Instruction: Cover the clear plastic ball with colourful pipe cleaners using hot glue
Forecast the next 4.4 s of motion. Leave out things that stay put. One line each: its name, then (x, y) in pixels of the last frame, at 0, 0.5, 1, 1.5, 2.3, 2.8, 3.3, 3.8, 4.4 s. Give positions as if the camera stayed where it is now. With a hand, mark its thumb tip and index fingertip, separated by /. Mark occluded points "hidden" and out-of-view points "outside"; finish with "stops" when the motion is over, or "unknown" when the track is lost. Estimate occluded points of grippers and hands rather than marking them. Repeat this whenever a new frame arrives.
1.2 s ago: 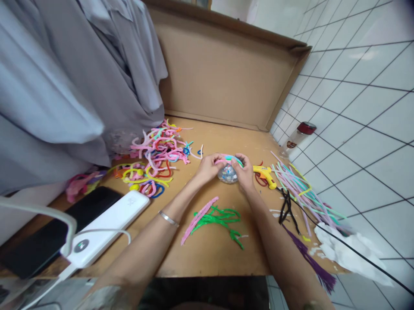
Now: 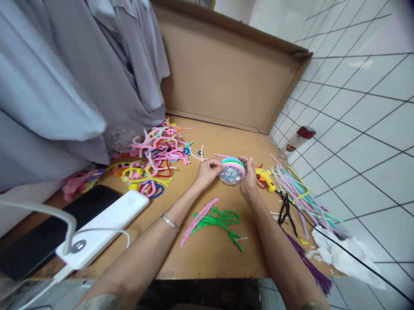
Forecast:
left hand: (224, 167)/(222, 169) (225, 166)/(222, 169) (222, 167)/(220, 169) (224, 167)/(222, 170) (223, 165)/(221, 166) (230, 171)/(230, 173) (232, 174)/(228, 171) (230, 172)/(226, 174) (226, 170)/(224, 171)
right hand: (252, 158)/(240, 159) (236, 162)/(240, 159) (239, 167)/(239, 158) (239, 166)/(240, 160) (234, 164)/(237, 160) (235, 162)/(232, 161) (236, 160)/(231, 161) stops

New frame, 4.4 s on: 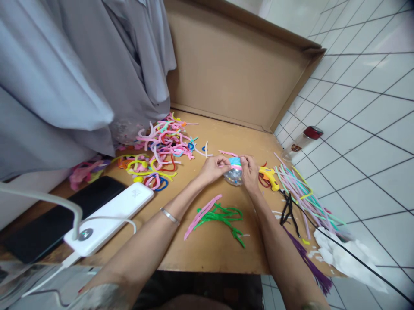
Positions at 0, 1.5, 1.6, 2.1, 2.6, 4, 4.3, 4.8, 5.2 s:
pink pipe cleaner: (235, 167) (234, 168) (234, 168) (234, 168) (239, 167) (232, 157) stops
yellow hot glue gun: (270, 175) (270, 175) (270, 175) (270, 175) (270, 175) (270, 175) (270, 174) (266, 177) (281, 170)
left hand: (230, 168)/(229, 168) (228, 168)/(228, 169) (227, 168)/(228, 169) (229, 170)/(227, 170) (226, 168)/(225, 169) (216, 164)/(214, 164) stops
right hand: (243, 158)/(238, 159) (242, 158)/(236, 159) (241, 158)/(236, 159) (242, 157)/(236, 159) (256, 156)/(246, 157) (272, 182)/(275, 178) (268, 181)/(271, 176) (264, 183)/(268, 176) (276, 180)/(281, 172)

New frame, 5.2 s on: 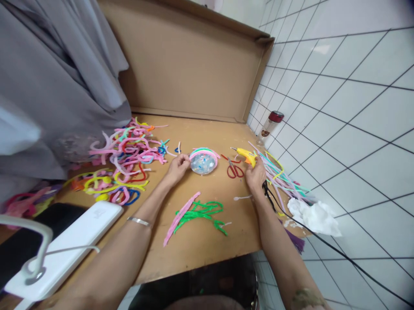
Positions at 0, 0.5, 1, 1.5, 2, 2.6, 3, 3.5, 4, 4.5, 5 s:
pink pipe cleaner: (204, 152) (204, 153) (205, 153) (205, 153) (204, 153) (205, 153) (205, 153) (207, 154) (208, 156) (207, 159) (208, 160)
yellow hot glue gun: (247, 156) (244, 153) (240, 157) (238, 154) (239, 158) stops
red-handled scissors: (234, 169) (234, 169) (234, 169) (234, 169) (234, 169) (234, 169) (227, 167) (200, 156) (188, 184) stops
red pipe cleaner: (226, 158) (226, 158) (226, 158) (226, 158) (234, 149) (257, 146) (262, 151) stops
left hand: (190, 162)/(188, 163) (190, 162)/(188, 163) (189, 162)/(188, 163) (189, 162)/(188, 163) (189, 162)/(188, 163) (190, 162)/(189, 163) (192, 162)/(190, 163) (196, 162)/(195, 164) (197, 161)/(196, 166) (196, 163)/(196, 167) (196, 165)/(194, 169)
right hand: (251, 166)/(255, 158) (247, 162)/(252, 154) (246, 164)/(247, 159) (239, 161)/(237, 164) (242, 160)/(241, 156) (249, 153)/(248, 151) (235, 172)/(234, 169) (227, 163)/(224, 157) (200, 182)/(201, 179) (198, 180)/(200, 179) (193, 176)/(197, 178)

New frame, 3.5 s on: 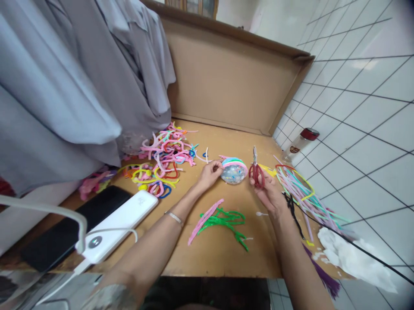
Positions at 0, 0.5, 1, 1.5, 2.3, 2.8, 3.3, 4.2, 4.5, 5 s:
pink pipe cleaner: (235, 164) (236, 165) (236, 168) (236, 169) (243, 185) (243, 185) (257, 181) (228, 160) (228, 161) (231, 165)
red-handled scissors: (256, 170) (233, 189) (231, 188) (228, 186) (256, 198) (265, 209) (275, 214) stops
left hand: (223, 169)/(222, 171) (225, 169)/(223, 173) (226, 171)/(224, 174) (225, 172)/(222, 176) (211, 164)/(213, 163) (243, 170)/(240, 152) (229, 170)/(229, 155) (220, 157)/(220, 160) (222, 161)/(221, 160) (229, 167)/(229, 165)
right hand: (257, 176)/(253, 169) (228, 190)/(227, 187) (225, 188)/(226, 186) (221, 182)/(223, 185) (254, 203)/(256, 193) (271, 210)/(267, 211) (244, 180)/(250, 180) (240, 166)/(234, 162) (238, 168)/(234, 164) (235, 171)/(234, 162)

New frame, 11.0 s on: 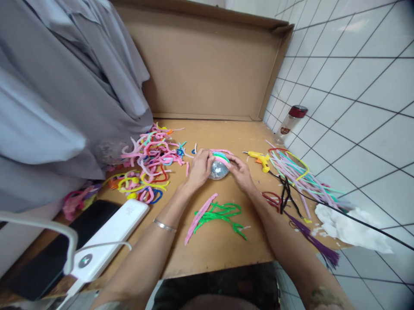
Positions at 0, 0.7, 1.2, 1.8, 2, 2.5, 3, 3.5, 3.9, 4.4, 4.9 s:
left hand: (213, 156)/(212, 161) (216, 159)/(216, 161) (213, 158)/(213, 161) (214, 157)/(213, 161) (219, 159)/(219, 164) (204, 149)/(207, 156) (211, 160)/(208, 166) (212, 161)/(210, 166) (213, 163)/(209, 167) stops

